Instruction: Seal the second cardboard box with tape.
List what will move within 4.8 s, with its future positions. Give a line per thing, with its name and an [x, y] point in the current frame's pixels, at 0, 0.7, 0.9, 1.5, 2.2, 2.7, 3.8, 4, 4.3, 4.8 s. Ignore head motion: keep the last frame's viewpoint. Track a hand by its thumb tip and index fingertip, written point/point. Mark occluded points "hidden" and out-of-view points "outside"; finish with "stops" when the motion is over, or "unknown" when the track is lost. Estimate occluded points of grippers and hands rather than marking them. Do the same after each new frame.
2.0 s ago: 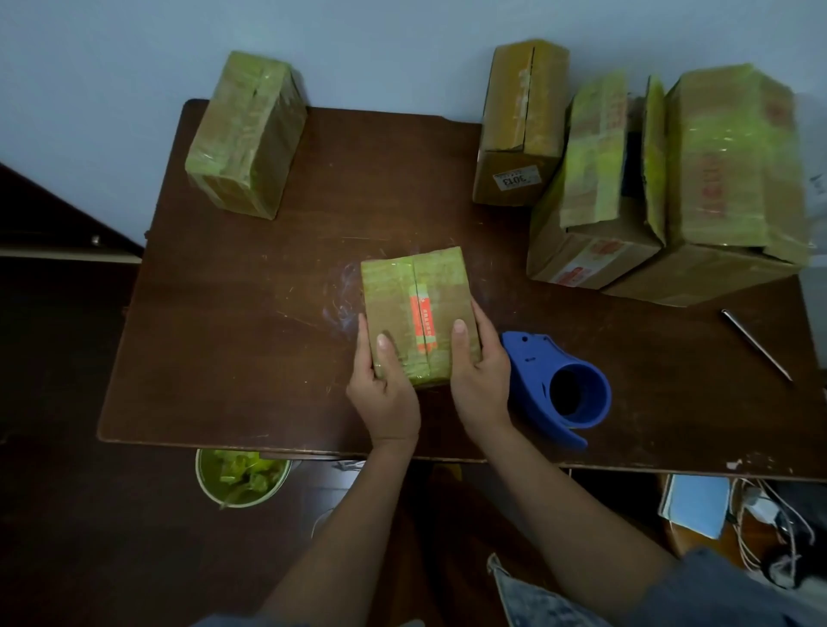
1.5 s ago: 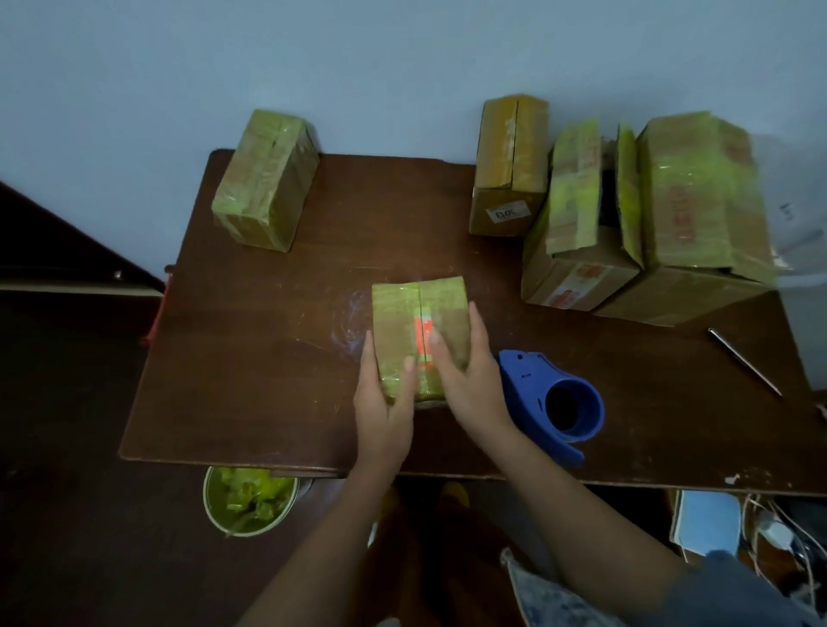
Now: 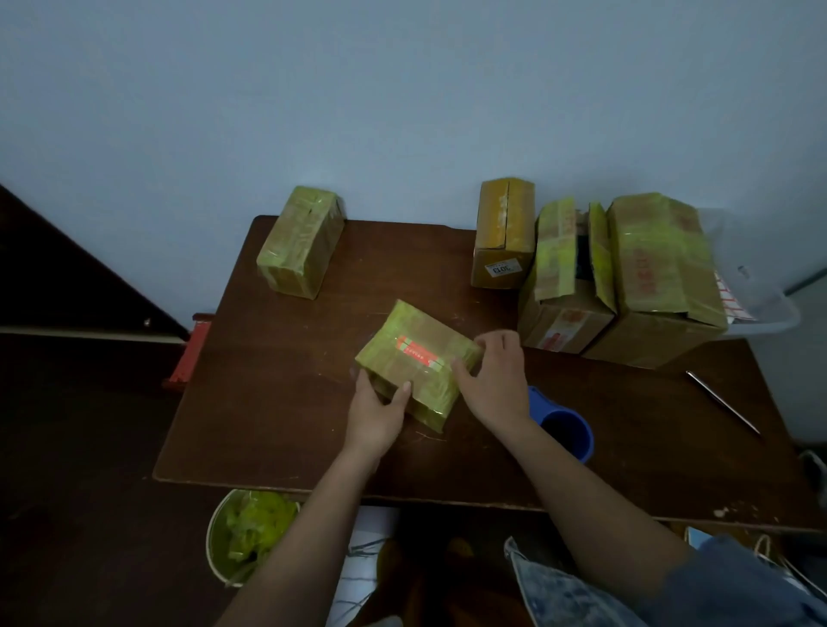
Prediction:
small yellow-taped box with red label: [417, 362] [419, 377] [422, 378] [424, 379] [421, 386] stops
blue tape dispenser: [561, 427] [561, 427] [561, 427] [543, 424] [507, 416] [508, 442] [555, 446] [557, 436] [554, 426] [547, 420]
left hand: [411, 380]/[379, 362] [414, 378]/[381, 365] [413, 379]/[376, 367] [440, 429]/[406, 364] [454, 376]/[475, 373] [428, 409]/[450, 385] [362, 390]/[360, 395] [362, 399]/[357, 404] [370, 414]/[369, 421] [366, 416]/[366, 420]
right hand: [454, 355]/[474, 341] [442, 369]/[448, 349] [464, 380]/[478, 369] [530, 440]/[541, 434] [523, 429]/[514, 423] [506, 445]/[498, 438] [515, 439]/[551, 429] [512, 433]/[572, 418] [510, 423]/[572, 405] [506, 419]/[566, 399]

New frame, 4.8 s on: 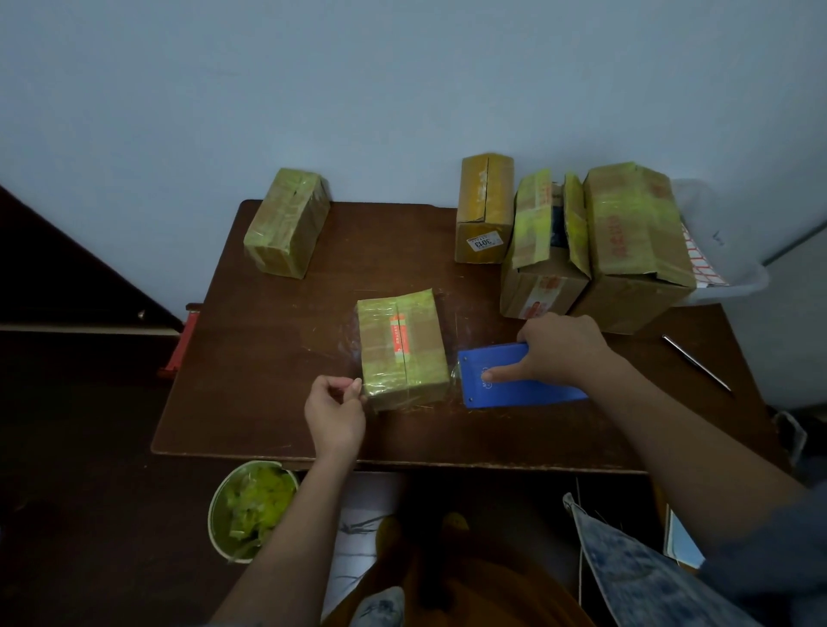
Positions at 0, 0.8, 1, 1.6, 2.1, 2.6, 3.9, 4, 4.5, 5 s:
blue tape dispenser: [521, 375] [506, 385] [507, 384] [514, 388] [526, 378] [528, 383] [516, 373] [511, 370] [523, 382] [523, 382]
left hand: [351, 381]/[351, 385] [354, 385]/[359, 383] [352, 380]/[357, 370] [439, 356]/[431, 320] [445, 356]/[430, 316] [449, 362]/[430, 314] [399, 349]/[394, 299] [368, 350]/[362, 313] [375, 356]/[364, 356] [376, 363]/[376, 356]
right hand: [483, 377]/[539, 356] [469, 382]/[522, 374] [470, 383]/[519, 376] [480, 382]/[525, 382] [499, 369]/[528, 374] [502, 375]/[522, 383] [501, 377]/[531, 373] [504, 360]/[519, 355] [428, 351]/[454, 352] [431, 352]/[431, 373]

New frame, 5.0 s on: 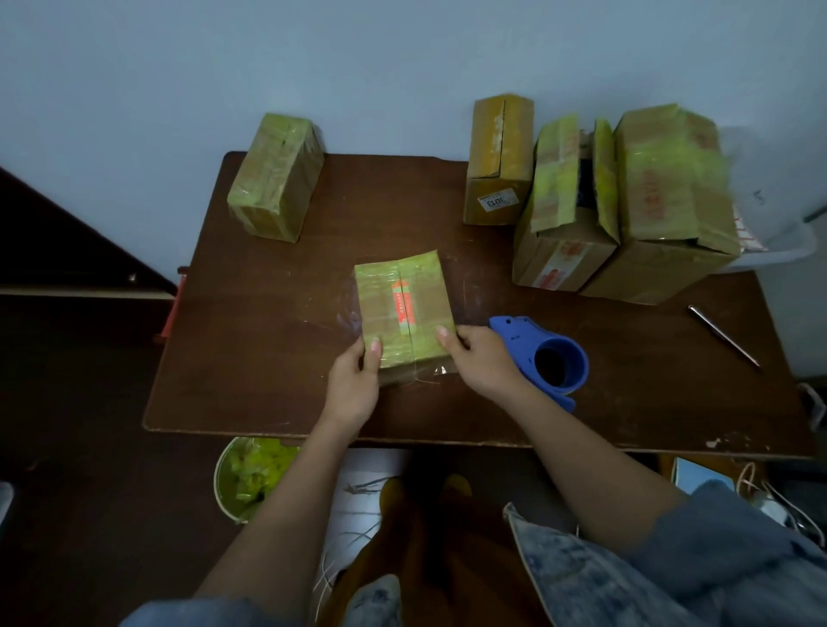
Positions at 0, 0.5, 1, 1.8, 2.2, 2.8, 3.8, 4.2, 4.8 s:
left hand: [378, 340]/[378, 331] [405, 375]/[387, 321] [374, 381]/[386, 320] [365, 332]/[361, 312] [375, 331]/[356, 312] [384, 327]/[354, 306] [397, 353]/[375, 309] [397, 373]/[385, 330] [373, 376]/[362, 312]
right hand: [438, 327]/[438, 349] [408, 368]/[437, 293] [453, 366]/[440, 299] [452, 310]/[450, 288] [433, 318]/[446, 289] [393, 323]/[446, 271] [419, 331]/[443, 291] [407, 368]/[419, 301] [439, 367]/[434, 301]

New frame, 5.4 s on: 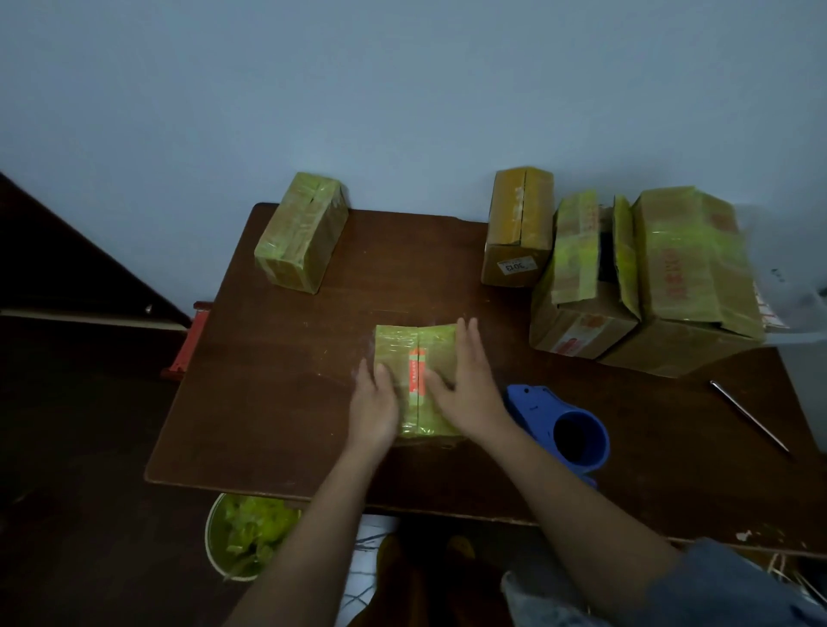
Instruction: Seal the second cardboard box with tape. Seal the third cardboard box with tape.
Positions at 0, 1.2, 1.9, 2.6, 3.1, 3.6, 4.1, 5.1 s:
small yellow-taped box with red label: [419, 380] [391, 285] [360, 218] [352, 213] stops
brown box with orange tape and barcode label: [518, 226] [518, 226] [518, 226] [519, 220] [476, 242] [412, 359] [412, 396] [417, 406]
left hand: [382, 365]/[370, 355] [334, 260]/[356, 291] [345, 252]/[352, 247] [370, 279]/[384, 277] [375, 299]/[389, 299] [362, 323]/[348, 315] [361, 391]/[358, 374] [379, 392]/[372, 345]
right hand: [423, 368]/[458, 318] [401, 273]/[426, 261] [374, 243]/[384, 218] [482, 238]/[520, 222] [457, 267]/[486, 251] [451, 397]/[437, 348] [466, 394]/[470, 380] [465, 417]/[479, 421]

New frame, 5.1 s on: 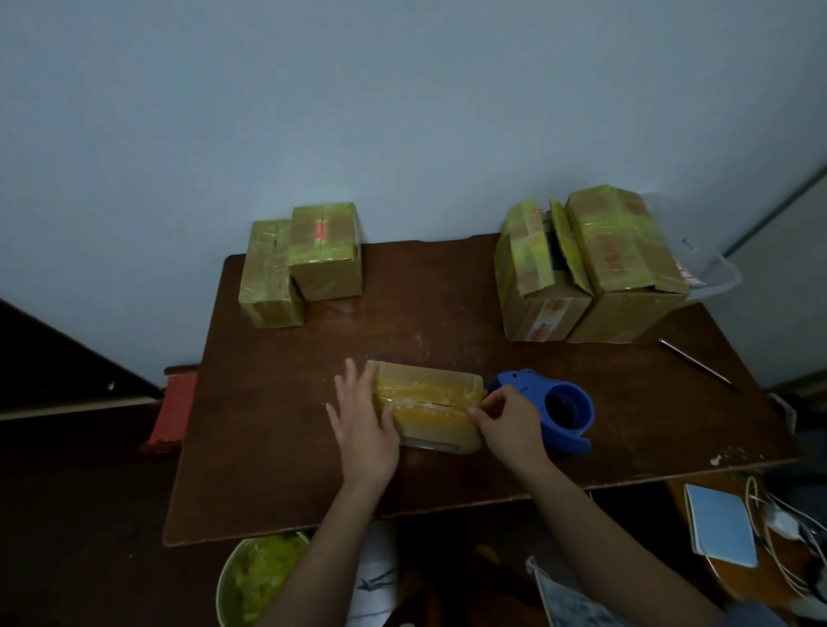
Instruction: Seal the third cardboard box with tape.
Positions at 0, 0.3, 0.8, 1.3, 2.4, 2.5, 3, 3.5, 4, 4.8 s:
blue tape dispenser: [548, 407] [548, 407] [540, 400] [538, 396] [483, 387] [480, 392] [481, 403] [480, 388] [496, 382] [463, 383]
left hand: [389, 400]/[375, 358] [431, 413]/[404, 369] [447, 416]/[400, 382] [431, 413]/[380, 383] [413, 367]/[436, 364] [412, 370]/[436, 372] [417, 389]/[427, 400] [393, 386]/[407, 389] [352, 372]/[358, 383] [349, 391]/[355, 399]
right hand: [469, 406]/[481, 406] [501, 385]/[515, 394] [512, 418]/[552, 399] [530, 407]/[547, 398] [493, 382]/[498, 388] [489, 386]/[492, 394] [473, 385]/[484, 412] [461, 368]/[495, 386] [470, 369]/[505, 376] [455, 378]/[447, 351]

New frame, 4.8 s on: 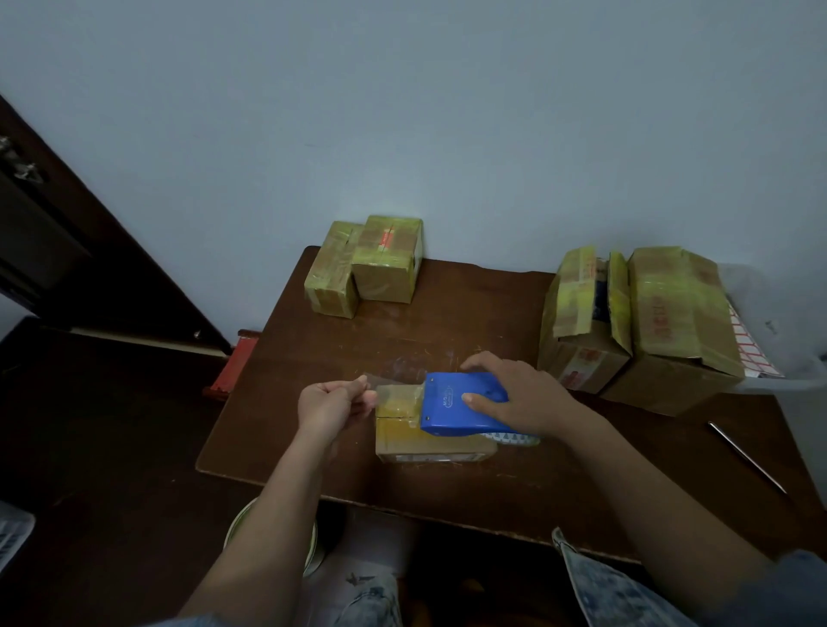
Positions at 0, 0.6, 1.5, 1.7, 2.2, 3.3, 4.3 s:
blue tape dispenser: [473, 405] [461, 403] [438, 398] [440, 397] [438, 397] stops
left hand: [366, 381]/[369, 390] [356, 399]/[359, 404] [340, 409]/[351, 415] [343, 404]/[354, 411] [348, 411]/[358, 416] [362, 416]/[368, 430] [391, 414]/[376, 389]
right hand: [459, 394]/[461, 369] [477, 431]/[453, 360] [460, 409]/[425, 349] [461, 405]/[427, 348] [461, 406]/[423, 350] [458, 416]/[429, 357] [453, 413]/[424, 358]

